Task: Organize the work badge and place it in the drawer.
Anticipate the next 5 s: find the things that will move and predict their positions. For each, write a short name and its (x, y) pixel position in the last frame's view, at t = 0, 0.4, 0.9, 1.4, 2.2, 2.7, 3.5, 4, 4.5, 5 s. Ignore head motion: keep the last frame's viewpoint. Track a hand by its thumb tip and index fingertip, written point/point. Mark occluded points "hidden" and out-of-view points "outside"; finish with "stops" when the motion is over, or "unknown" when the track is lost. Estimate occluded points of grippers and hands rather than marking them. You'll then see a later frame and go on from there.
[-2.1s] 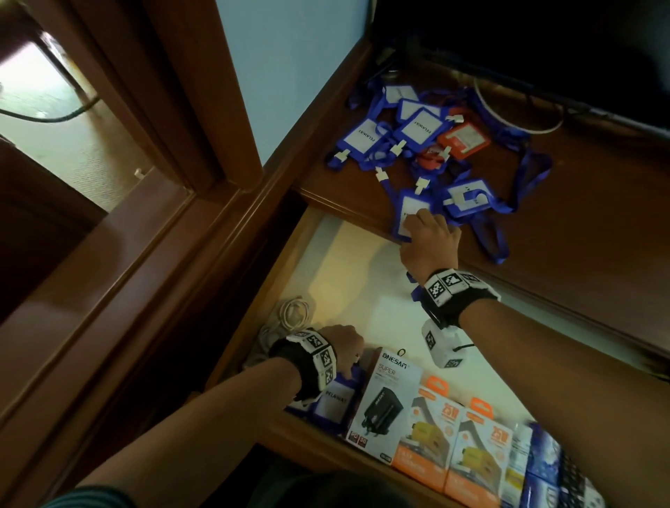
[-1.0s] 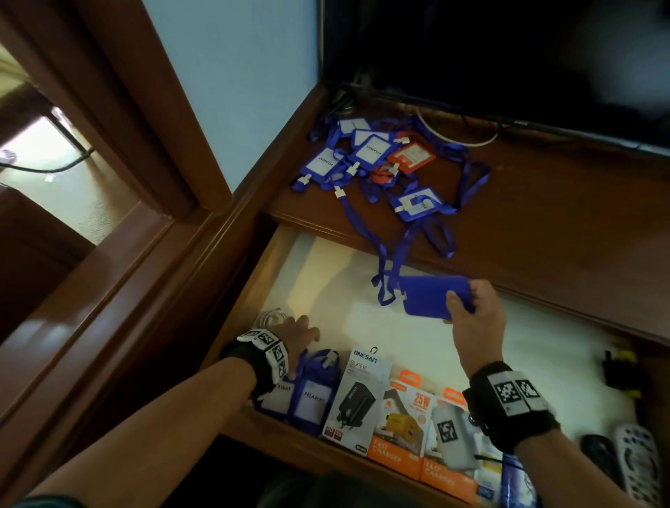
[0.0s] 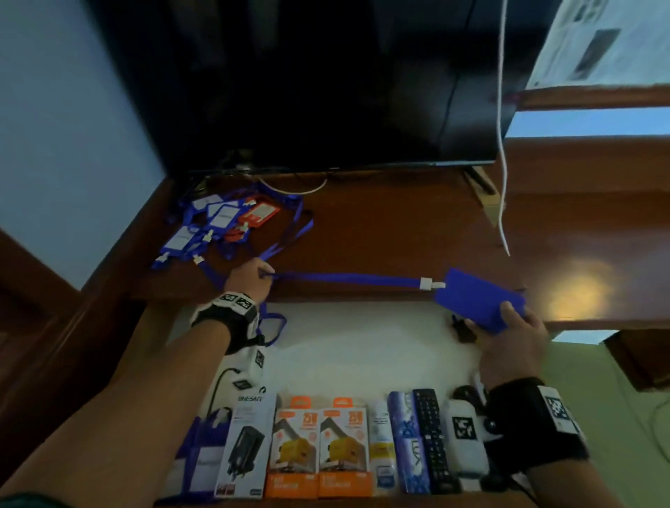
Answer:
blue badge with lanyard: (478, 300) (512, 279) (483, 224) (348, 223) (181, 180) (200, 208) (213, 232) (224, 293) (265, 337) (263, 288)
left hand: (267, 276)/(272, 274) (266, 191)/(270, 181) (385, 202)/(384, 201) (350, 197)/(358, 192) (172, 151)/(174, 115) (163, 193)/(173, 169) (189, 240)/(198, 220) (226, 285)/(228, 278) (223, 334)/(224, 328) (239, 289)/(238, 279)
right hand: (503, 300)/(501, 297) (527, 288)/(530, 283) (490, 238)/(504, 234) (384, 221)/(375, 212) (172, 204)/(182, 197) (239, 222)/(221, 229) (257, 289)/(259, 305) (206, 281)/(198, 295) (264, 320)/(262, 332) (250, 331)/(243, 348)

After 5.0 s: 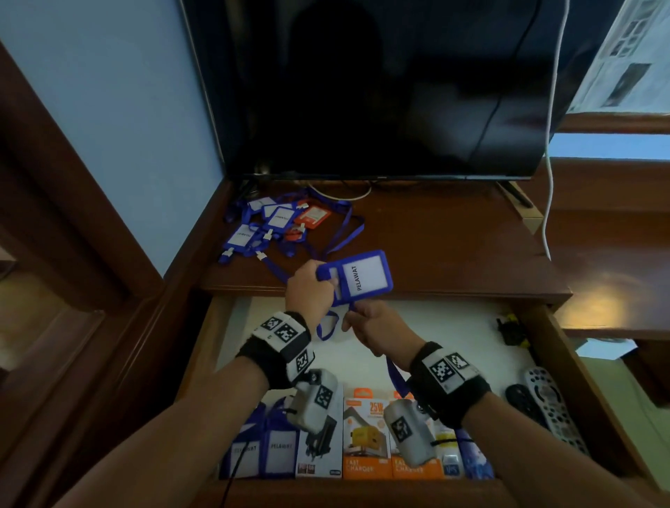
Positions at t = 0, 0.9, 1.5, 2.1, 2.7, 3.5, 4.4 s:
blue badge with lanyard: (358, 278) (375, 329) (298, 328) (261, 405) (243, 444) hidden hidden
blue badge with lanyard: (346, 270) (346, 270) (346, 270) (346, 265) (346, 273) (341, 320) (483, 348)
left hand: (331, 279)/(329, 270) (342, 323)/(346, 318) (272, 340)/(278, 329) (249, 387)/(248, 387) (244, 412)/(244, 409) (300, 334)/(295, 305) (331, 334)/(342, 336)
right hand: (350, 315)/(348, 329) (363, 322)/(360, 332) (328, 337)/(329, 345) (334, 298)/(336, 268) (350, 306)/(339, 285) (342, 307)/(345, 309) (478, 331)/(494, 340)

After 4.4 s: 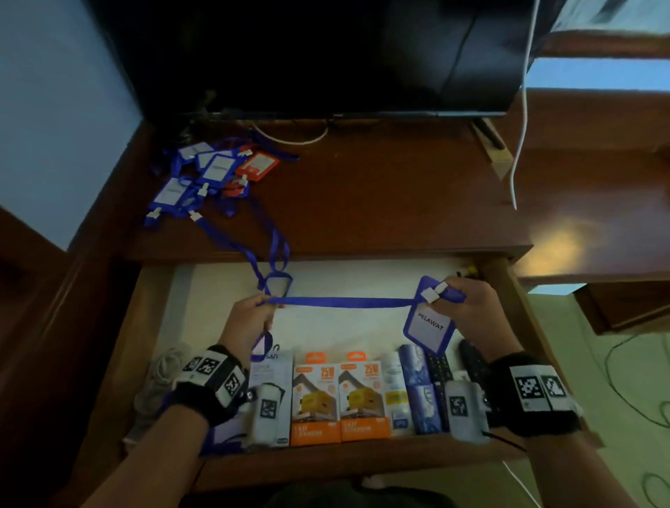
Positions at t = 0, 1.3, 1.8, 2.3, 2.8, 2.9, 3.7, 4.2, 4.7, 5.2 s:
blue badge with lanyard: (431, 318) (347, 415) (338, 469) (324, 433) (340, 389) (340, 381) (327, 372) (314, 358) (320, 322) (334, 382)
left hand: (272, 306)/(284, 308) (331, 358)/(338, 346) (334, 395)/(340, 384) (303, 381)/(305, 368) (310, 374)/(303, 359) (311, 373)/(306, 343) (313, 381)/(301, 354) (293, 352)/(298, 348) (307, 332)/(309, 325) (311, 369)/(318, 362)
right hand: (429, 298)/(444, 309) (339, 367)/(346, 360) (317, 403)/(334, 341) (325, 414)/(320, 397) (355, 376)/(364, 386) (358, 370)/(363, 376) (346, 354)/(356, 368) (335, 341)/(344, 360) (315, 350)/(323, 362) (318, 336)/(328, 345)

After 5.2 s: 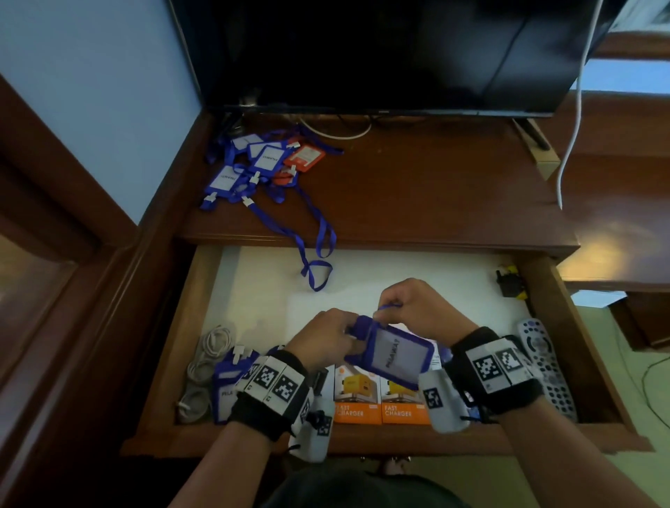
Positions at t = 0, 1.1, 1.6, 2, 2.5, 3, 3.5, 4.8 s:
blue badge with lanyard: (393, 354) (360, 305) (362, 372) (381, 329) (332, 289) (254, 352) (263, 380) (271, 399)
blue badge with lanyard: hidden hidden hidden hidden hidden hidden (229, 188) (302, 235)
left hand: (364, 345)/(371, 339) (330, 321)/(335, 314) (332, 353)/(337, 349) (340, 324)/(355, 309) (308, 306)/(317, 290) (240, 336)/(237, 339) (272, 354)/(254, 356) (301, 238)/(292, 194)
right hand: (372, 314)/(382, 322) (332, 326)/(332, 345) (339, 336)/(346, 337) (365, 301)/(371, 315) (324, 315)/(322, 323) (289, 258)/(281, 268) (251, 233)/(257, 209) (310, 221)/(304, 218)

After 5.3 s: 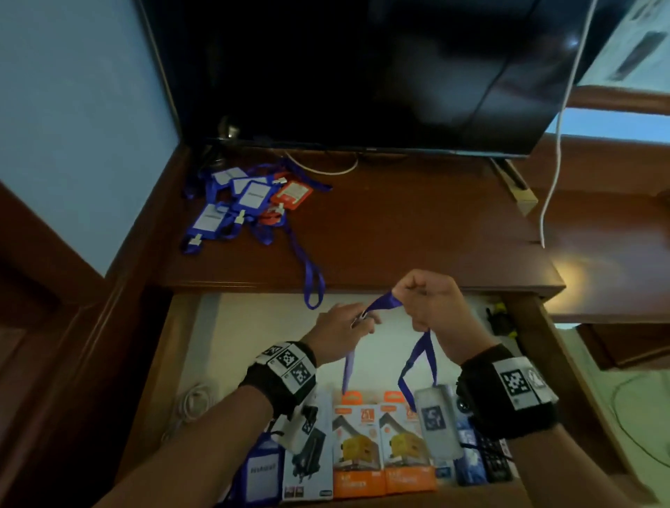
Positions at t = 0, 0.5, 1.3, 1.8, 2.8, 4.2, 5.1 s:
blue badge with lanyard: (350, 364) (349, 377) (398, 320) (411, 353) (382, 308) (398, 310) (424, 430)
left hand: (375, 317)/(375, 328) (386, 362)/(384, 342) (379, 282)/(365, 293) (377, 356)/(377, 347) (349, 307)/(342, 311) (345, 305)/(348, 304) (348, 386)/(347, 387)
right hand: (397, 290)/(402, 301) (438, 310)/(446, 320) (390, 320)/(390, 325) (398, 349)/(394, 346) (371, 331)/(376, 350) (363, 322)/(379, 348) (364, 353)/(378, 372)

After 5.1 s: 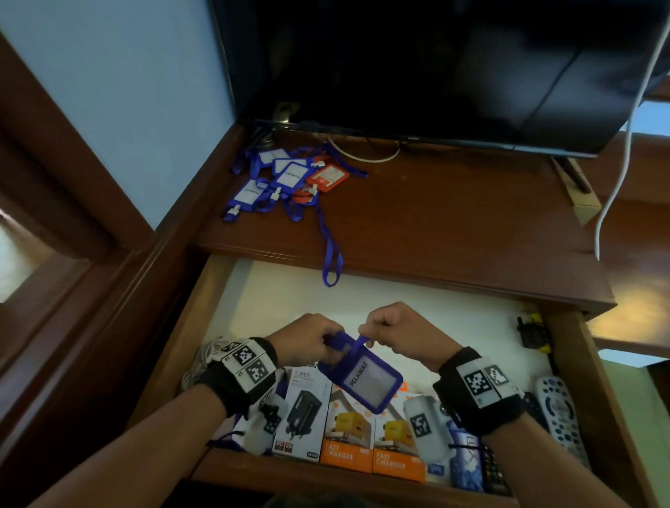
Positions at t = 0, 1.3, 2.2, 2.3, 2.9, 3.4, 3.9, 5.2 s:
blue badge with lanyard: (364, 375) (194, 338) (176, 391) (170, 390) (171, 345) (171, 345) hidden hidden
blue badge with lanyard: hidden hidden hidden hidden (312, 243) (317, 270) (491, 320) (364, 337)
red badge with lanyard: (328, 177) (328, 177) (328, 177) (328, 177) (337, 206) stops
left hand: (342, 356)/(339, 355) (239, 344)/(238, 347) (229, 385)/(240, 365) (233, 379)/(249, 354) (322, 260)/(324, 220) (342, 261)/(339, 235) (411, 303)/(421, 258) (414, 312)/(389, 322)
right hand: (359, 326)/(370, 346) (295, 310)/(292, 323) (333, 259)/(339, 253) (334, 264)/(340, 260) (362, 195)/(359, 196) (476, 192)/(473, 195) (476, 188)/(469, 189) (447, 296)/(454, 288)

